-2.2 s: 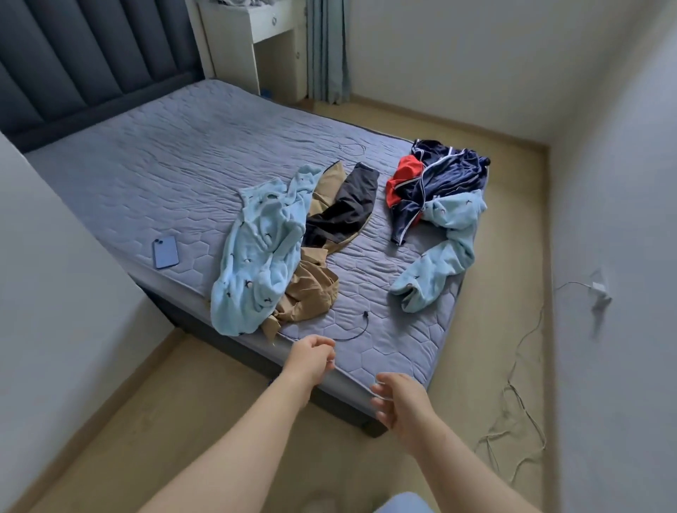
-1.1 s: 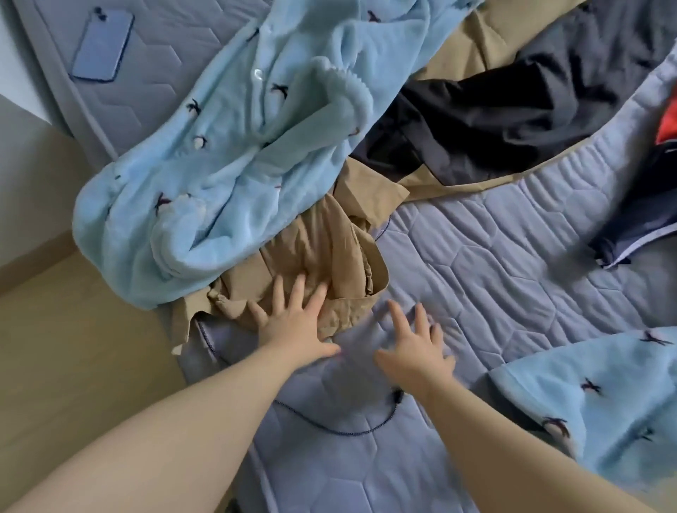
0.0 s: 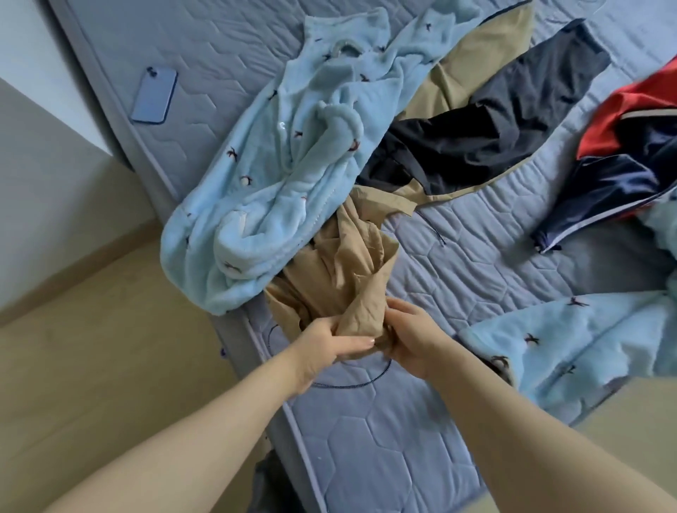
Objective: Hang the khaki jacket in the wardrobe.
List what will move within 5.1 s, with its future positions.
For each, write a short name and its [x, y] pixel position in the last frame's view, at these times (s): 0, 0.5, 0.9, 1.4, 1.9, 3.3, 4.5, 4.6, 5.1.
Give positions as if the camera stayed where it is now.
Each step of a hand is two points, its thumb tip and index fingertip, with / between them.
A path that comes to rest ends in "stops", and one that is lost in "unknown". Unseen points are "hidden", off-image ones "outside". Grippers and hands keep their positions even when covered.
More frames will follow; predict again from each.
khaki and black jacket: [370, 217] [448, 226] hidden hidden hidden hidden hidden hidden hidden
left hand: [376, 334]/[380, 323] [369, 232]/[369, 218] unknown
right hand: [368, 315]/[353, 307] [451, 224]/[440, 226] unknown

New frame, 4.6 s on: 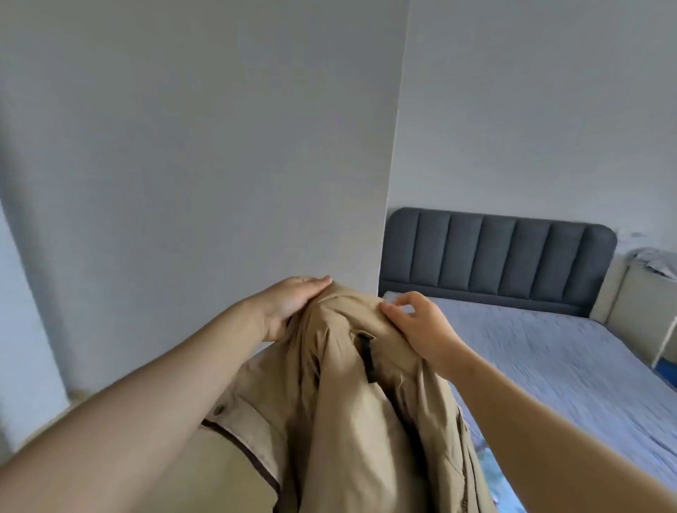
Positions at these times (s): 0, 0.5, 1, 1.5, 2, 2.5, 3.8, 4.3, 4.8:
khaki and black jacket: [354, 407] [88, 410] outside outside outside outside outside outside outside
left hand: [331, 276]/[342, 296] [82, 232]/[85, 252] outside outside outside outside outside outside outside
right hand: [379, 297]/[386, 306] [119, 320]/[122, 316] outside outside outside outside outside outside outside

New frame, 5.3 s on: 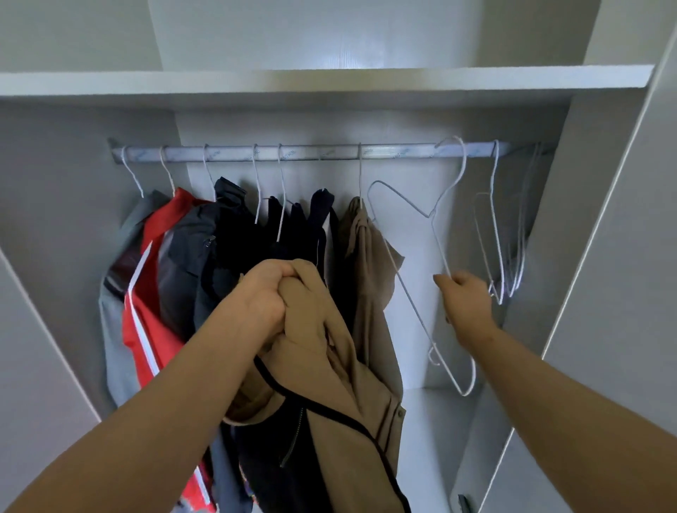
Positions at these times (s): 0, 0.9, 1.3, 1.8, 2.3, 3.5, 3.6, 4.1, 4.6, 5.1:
khaki and black jacket: [323, 402] outside outside outside outside outside outside outside outside outside
white wire hanger: [423, 280] outside outside outside outside [320, 476] [318, 446] [306, 408] [219, 409] [241, 417]
left hand: [301, 275]/[313, 279] [170, 468]/[180, 467] [164, 458]/[168, 462] [195, 460]/[189, 478] [242, 512]/[255, 503] [155, 318]/[131, 318] [131, 292]/[97, 293] [118, 273]/[105, 270] [89, 322]/[87, 324] [179, 364]/[162, 347]
right hand: [438, 277]/[450, 294] [403, 489]/outside outside outside [317, 503]/[318, 507] outside/[241, 509] outside outside/[243, 509] [356, 483]/[347, 481] [356, 412]/[342, 424]

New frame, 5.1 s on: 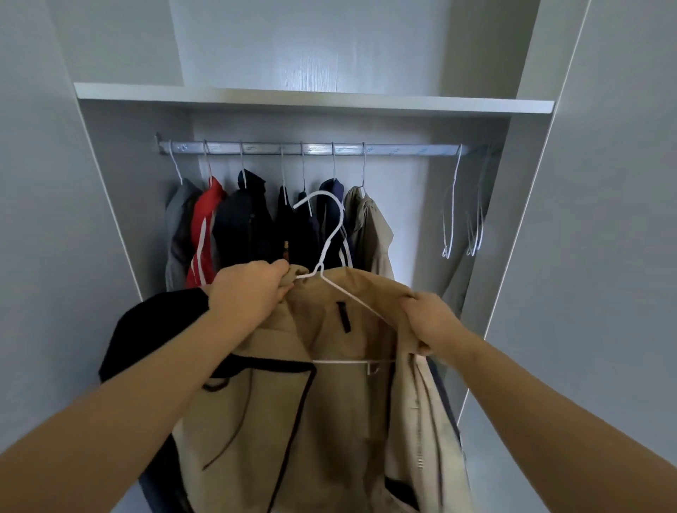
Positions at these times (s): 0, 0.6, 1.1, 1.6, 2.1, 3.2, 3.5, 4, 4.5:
khaki and black jacket: [307, 402] [340, 377] [361, 394] [454, 415] [546, 413] [402, 252] [400, 231] [395, 242] [390, 247]
white wire hanger: [330, 312] [351, 278] [374, 300] [484, 295] [554, 314] [406, 169] [407, 144] [396, 167] [389, 167]
left hand: [296, 276]/[278, 270] [324, 246]/[310, 242] [311, 259]/[317, 258] [459, 343]/[462, 313] [483, 293]/[488, 295] [366, 212]/[370, 210] [362, 208]/[367, 211] [371, 211]/[375, 204] [367, 211]/[374, 207]
right hand: [405, 298]/[394, 309] [429, 254]/[428, 282] [430, 268]/[434, 306] [529, 298]/[530, 335] [599, 319]/[597, 330] [414, 198]/[408, 203] [410, 172]/[406, 175] [402, 194]/[400, 203] [395, 201]/[396, 208]

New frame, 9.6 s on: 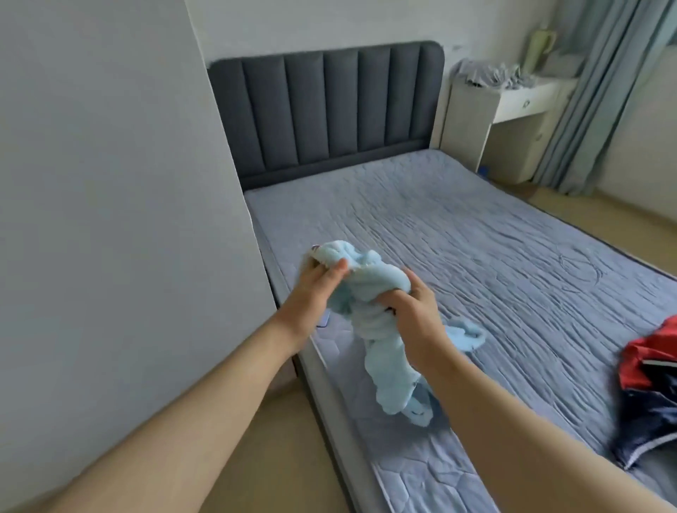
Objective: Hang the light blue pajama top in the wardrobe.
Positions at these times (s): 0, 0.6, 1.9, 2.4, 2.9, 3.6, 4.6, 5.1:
light blue pajama top: [386, 328] outside hidden hidden hidden hidden hidden hidden
left hand: [343, 260]/[357, 255] outside unknown

